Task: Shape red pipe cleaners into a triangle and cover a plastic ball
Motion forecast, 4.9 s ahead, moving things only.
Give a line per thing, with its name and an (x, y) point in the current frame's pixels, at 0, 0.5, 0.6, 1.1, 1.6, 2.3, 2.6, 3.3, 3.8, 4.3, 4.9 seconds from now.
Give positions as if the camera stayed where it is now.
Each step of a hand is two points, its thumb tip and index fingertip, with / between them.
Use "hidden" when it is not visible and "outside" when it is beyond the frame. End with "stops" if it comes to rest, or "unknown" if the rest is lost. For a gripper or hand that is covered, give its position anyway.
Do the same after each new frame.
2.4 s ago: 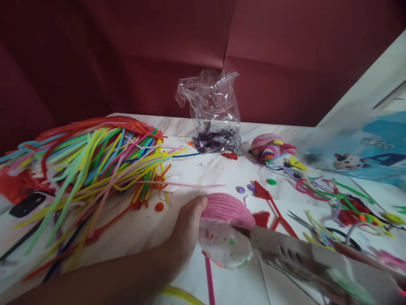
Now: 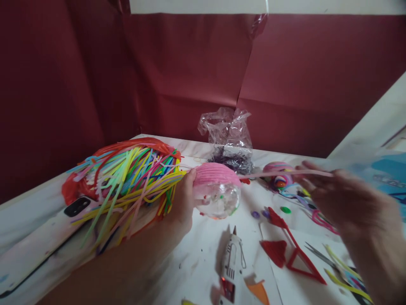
clear plastic ball partly covered in pink pipe cleaners: (216, 191) (222, 193) (226, 195) (238, 208) (242, 212) (242, 214) (244, 223) (240, 222) stops
light pink pipe cleaner: hidden hidden (328, 230) (321, 248) (324, 262) (338, 288) outside hidden hidden hidden hidden
left hand: (194, 169)/(201, 171) (198, 173)/(214, 179) (201, 174)/(218, 178) (217, 181)/(229, 185) (223, 184)/(226, 190) (230, 192)/(234, 186) (250, 219)/(241, 196) (251, 244)/(234, 186) (250, 236)/(233, 187) (251, 231)/(234, 188) (251, 235)/(235, 189)

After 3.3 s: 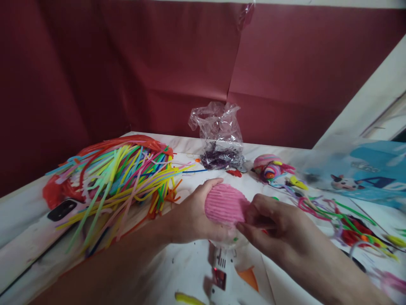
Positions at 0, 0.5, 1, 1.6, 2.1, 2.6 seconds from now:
left hand: (237, 236)/(222, 180) (236, 227)/(221, 181) (236, 223)/(222, 182) (237, 226)/(223, 183) (232, 217)/(221, 179) unknown
right hand: (243, 220)/(254, 233) (247, 219)/(250, 233) (248, 216)/(252, 230) (247, 218)/(251, 230) (261, 210)/(261, 227) (260, 212)/(254, 201)

